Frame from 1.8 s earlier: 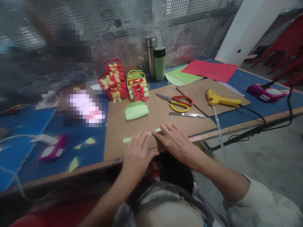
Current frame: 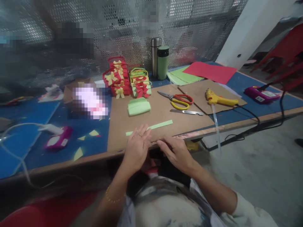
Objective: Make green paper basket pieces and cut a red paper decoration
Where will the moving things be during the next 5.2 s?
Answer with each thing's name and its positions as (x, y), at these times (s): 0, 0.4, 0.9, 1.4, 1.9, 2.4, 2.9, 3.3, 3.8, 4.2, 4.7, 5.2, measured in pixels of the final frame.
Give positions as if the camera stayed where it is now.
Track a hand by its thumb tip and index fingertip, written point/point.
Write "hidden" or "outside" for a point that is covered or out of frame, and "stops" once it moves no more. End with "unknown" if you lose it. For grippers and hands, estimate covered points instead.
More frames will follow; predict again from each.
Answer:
narrow green paper strip: (150, 128) (150, 128) (150, 128) (152, 127) (152, 127) (153, 127) (151, 128) (150, 129) (146, 130) (150, 127) (149, 130) (158, 128)
left hand: (149, 137)/(152, 130) (149, 137)/(153, 130) (148, 136)/(152, 130) (145, 135)/(150, 128) (143, 134)/(147, 128) (140, 133)/(149, 130) (152, 143)/(151, 130) (159, 148)/(150, 131) (145, 147)/(135, 133) (141, 131)/(140, 133) (139, 126)/(142, 126) (142, 126)/(143, 146)
right hand: (157, 142)/(158, 150) (158, 142)/(160, 151) (158, 141)/(153, 142) (151, 138)/(146, 140) (152, 134)/(148, 136) (148, 174)/(142, 174) (152, 138)/(152, 127) (161, 139)/(159, 127) (161, 135)/(161, 129) (162, 124)/(163, 127) (164, 122)/(165, 126) (160, 137)/(150, 134)

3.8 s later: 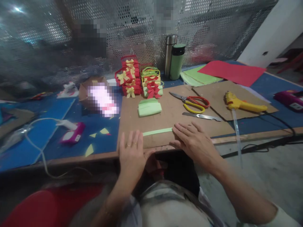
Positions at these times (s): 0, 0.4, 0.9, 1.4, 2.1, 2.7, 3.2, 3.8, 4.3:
narrow green paper strip: (156, 132) (161, 129) (160, 132) (172, 132) (172, 132) (172, 132) (172, 132) (160, 130) (161, 130)
yellow hot glue gun: (243, 105) (243, 105) (243, 105) (243, 105) (243, 105) (243, 105) (243, 105) (243, 105) (235, 100)
left hand: (154, 149)/(144, 134) (150, 132)/(150, 133) (150, 128)/(152, 128) (155, 129)/(155, 150) (171, 142)/(164, 151) (172, 143)/(165, 152) (161, 136)/(158, 155) (167, 130)/(171, 127) (170, 127)/(171, 126)
right hand: (172, 139)/(172, 131) (173, 127)/(173, 130) (176, 124)/(176, 129) (174, 142)/(163, 138) (173, 158)/(159, 150) (173, 153)/(162, 153) (169, 166)/(172, 169) (259, 109)/(246, 107) (235, 103)/(231, 99)

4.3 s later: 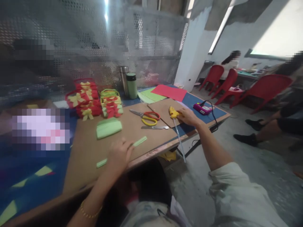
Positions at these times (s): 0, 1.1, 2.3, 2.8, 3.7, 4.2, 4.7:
yellow hot glue gun: (177, 113) (158, 143) (160, 140) (161, 140) (158, 144) (158, 143) (153, 145)
left hand: (132, 145)/(134, 144) (134, 143)/(134, 146) (134, 142)/(134, 145) (134, 142)/(134, 145) (134, 142)/(134, 145) (122, 152)/(123, 152) (115, 157)/(116, 159)
right hand: (177, 116)/(175, 113) (164, 149)/(164, 152) (164, 143)/(168, 151) (165, 145)/(173, 152) (163, 148)/(167, 154) (162, 147)/(166, 155) (156, 151)/(162, 158)

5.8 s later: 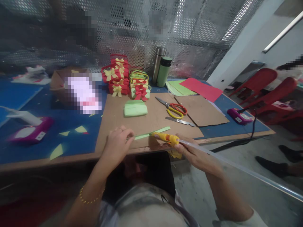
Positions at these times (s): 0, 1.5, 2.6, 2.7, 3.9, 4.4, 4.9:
yellow hot glue gun: (168, 138) (144, 144) (143, 145) (145, 146) (181, 130) (211, 104) (206, 109)
left hand: (131, 137)/(132, 139) (122, 139)/(125, 142) (121, 139)/(125, 143) (121, 139)/(125, 143) (120, 143)/(128, 143) (117, 139)/(128, 137) (124, 142)/(131, 137)
right hand: (173, 143)/(175, 150) (150, 149)/(152, 154) (149, 149)/(152, 155) (150, 150)/(154, 156) (184, 139)/(179, 147) (213, 107)/(206, 112) (203, 111)/(199, 106)

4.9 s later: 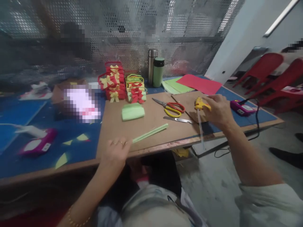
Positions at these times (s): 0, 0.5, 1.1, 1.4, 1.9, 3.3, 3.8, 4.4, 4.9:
narrow green paper strip: (144, 136) (141, 137) (141, 138) (146, 136) (150, 134) (146, 135) (149, 135) (142, 138) (142, 137)
left hand: (123, 147)/(130, 141) (125, 146)/(133, 141) (127, 146)/(135, 141) (141, 140)/(143, 139) (147, 136)/(154, 130) (150, 137)/(154, 132) (150, 141)/(152, 135) (124, 151)/(133, 140) (125, 149)/(138, 139)
right hand: (200, 107)/(196, 103) (156, 136)/(153, 136) (155, 137)/(154, 140) (154, 137)/(154, 140) (176, 124)/(168, 127) (162, 132)/(159, 132) (160, 135)/(159, 139) (161, 136)/(158, 137) (162, 135)/(160, 136)

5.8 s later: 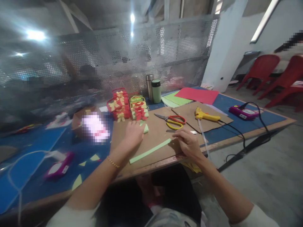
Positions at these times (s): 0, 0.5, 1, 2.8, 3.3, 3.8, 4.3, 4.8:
yellow hot glue gun: (206, 116) (206, 116) (206, 116) (204, 113) (191, 123) (173, 137) (165, 139) hidden
folded green paper basket body: (141, 129) (143, 127) (151, 140) (140, 137) (140, 139) stops
left hand: (141, 132)/(143, 128) (138, 129)/(146, 125) (142, 146)/(150, 137) (141, 150)/(144, 151) (142, 149)/(144, 149) (140, 150)/(145, 144) (138, 152)/(145, 147) (139, 153)/(147, 149)
right hand: (179, 136)/(172, 138) (177, 137)/(171, 140) (171, 138)/(164, 132) (206, 116)/(202, 113) unknown

